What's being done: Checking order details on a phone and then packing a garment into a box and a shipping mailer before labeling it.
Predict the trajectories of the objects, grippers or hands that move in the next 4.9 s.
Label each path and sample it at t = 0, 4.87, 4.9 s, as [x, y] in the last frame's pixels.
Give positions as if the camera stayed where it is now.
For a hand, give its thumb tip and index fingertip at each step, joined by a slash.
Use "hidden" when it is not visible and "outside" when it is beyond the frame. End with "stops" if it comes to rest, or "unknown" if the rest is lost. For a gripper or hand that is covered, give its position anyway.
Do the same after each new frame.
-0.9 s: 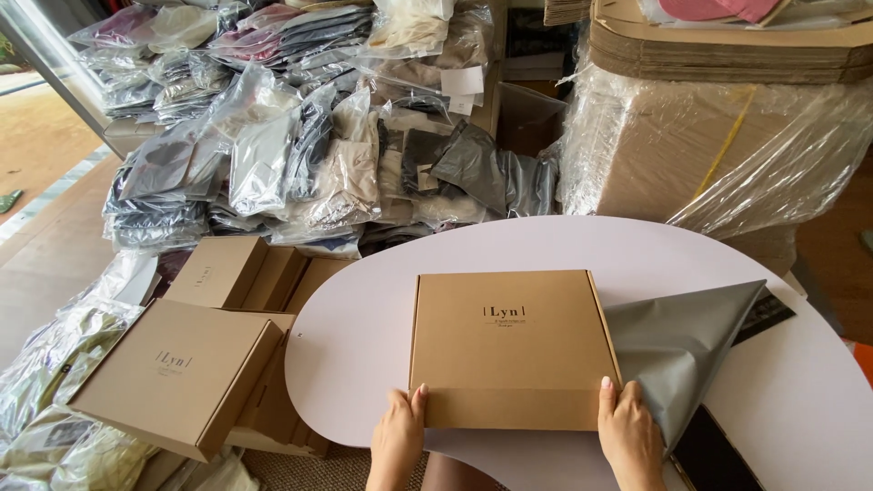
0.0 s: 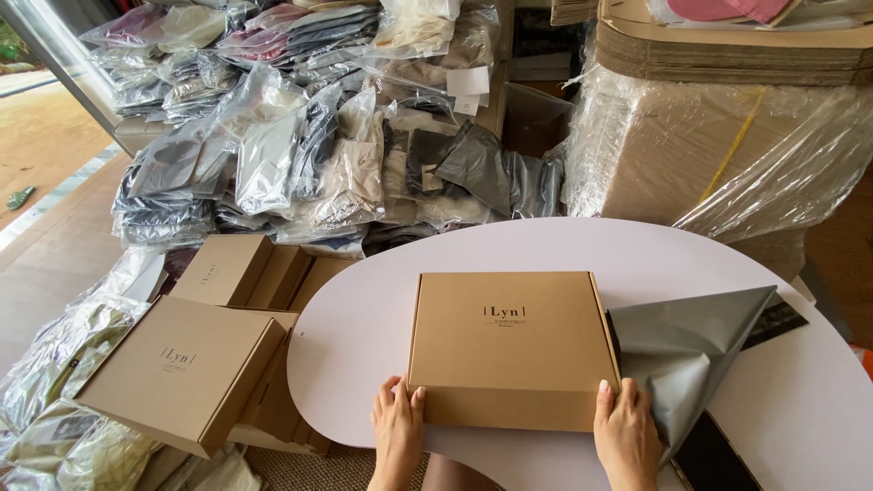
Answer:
brown cardboard Lyn box: [510, 348] [505, 430] [505, 430]
gray plastic shipping mailer: [686, 355] [509, 289] [508, 289]
left hand: [418, 392]/[409, 376] [386, 447]/[399, 447] [386, 447]/[399, 447]
right hand: [603, 386]/[619, 394] [595, 378]/[589, 344] [595, 372]/[590, 341]

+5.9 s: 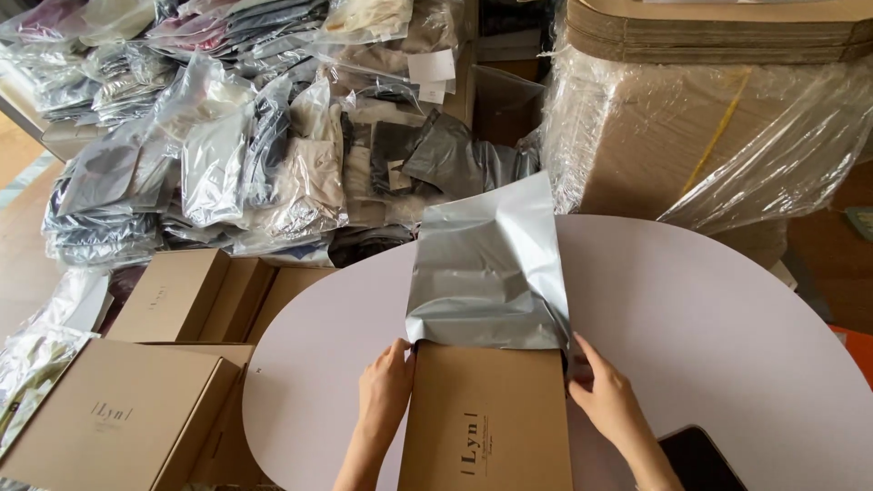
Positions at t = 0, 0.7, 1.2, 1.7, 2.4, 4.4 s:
brown cardboard Lyn box: [488, 428] [488, 428] [494, 460] outside hidden hidden
gray plastic shipping mailer: [490, 270] [473, 305] [479, 338] [487, 379] [522, 286] [498, 345]
left hand: [409, 359]/[406, 356] [403, 414]/[398, 425] unknown
right hand: [573, 381]/[576, 334] [581, 407]/[570, 385] unknown

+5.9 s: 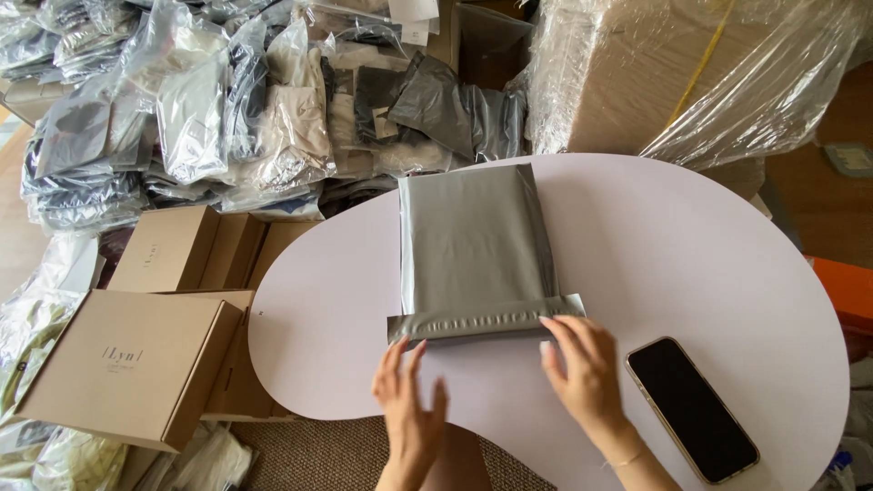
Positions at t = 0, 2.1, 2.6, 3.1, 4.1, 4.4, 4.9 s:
gray plastic shipping mailer: [477, 255] [501, 340] [501, 340] [501, 340] [500, 348] stops
blue and white marker: hidden hidden hidden [566, 297] [534, 331] [535, 333] [536, 325]
blue marker cap: hidden hidden hidden [448, 412] [468, 381] stops

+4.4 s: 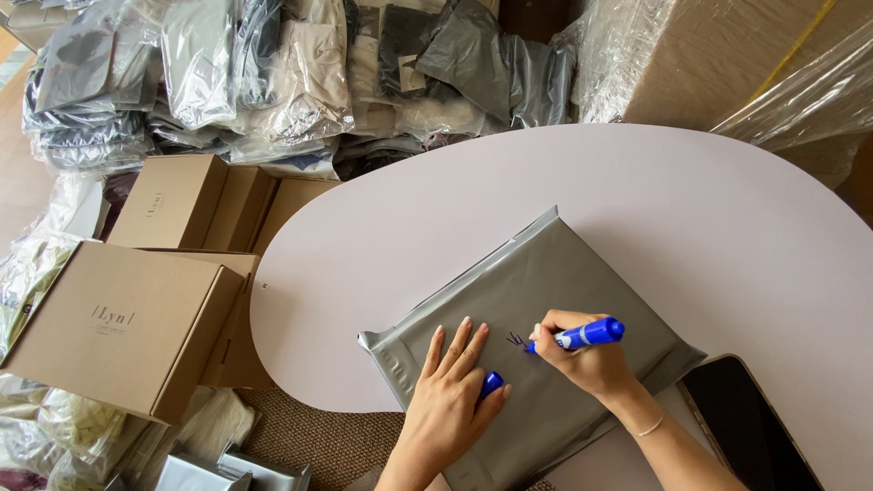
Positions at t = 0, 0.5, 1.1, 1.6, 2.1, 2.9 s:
gray plastic shipping mailer: [529, 348] [528, 345] [525, 344] [524, 346] [526, 349] [545, 366]
blue and white marker: [577, 337] [578, 327] [582, 323] [581, 315] [590, 317] [684, 410]
blue marker cap: [490, 385] [490, 383] [487, 381] [487, 380] [487, 382] [593, 443]
left hand: [508, 389]/[478, 393] [507, 387]/[477, 396] [506, 386]/[476, 393] [507, 384]/[477, 391] [506, 383]/[479, 389] [618, 454]/[575, 455]
right hand: [535, 325]/[546, 347] [540, 308]/[542, 327] [548, 303]/[548, 320] [543, 295]/[549, 315] [560, 294]/[559, 313] [626, 402]/[625, 432]

